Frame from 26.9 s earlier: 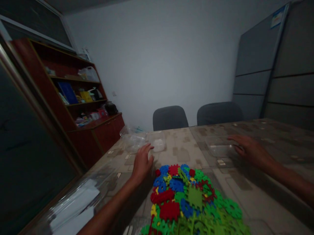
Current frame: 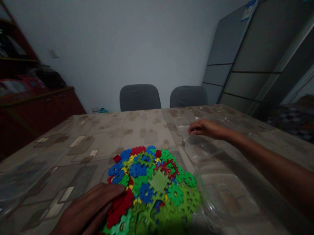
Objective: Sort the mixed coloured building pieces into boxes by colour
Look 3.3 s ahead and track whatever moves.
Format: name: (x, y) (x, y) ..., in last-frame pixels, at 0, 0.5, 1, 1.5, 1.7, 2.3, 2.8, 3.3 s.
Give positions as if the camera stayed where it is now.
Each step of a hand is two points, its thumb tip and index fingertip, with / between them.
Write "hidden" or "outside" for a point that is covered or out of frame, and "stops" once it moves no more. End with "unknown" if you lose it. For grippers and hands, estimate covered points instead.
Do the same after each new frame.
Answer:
clear plastic box: hidden hidden hidden (244, 149) (244, 149) (244, 149) (248, 153) (254, 158)
large clear plastic box: (227, 193) (227, 193) (227, 193) (227, 193) (223, 192) (225, 184) (225, 184) hidden
right hand: (189, 134)/(190, 135) (191, 132)/(189, 132) (192, 133)/(188, 134) (224, 172)/(213, 164) (239, 223)/(220, 205) (238, 156)/(225, 151) unknown

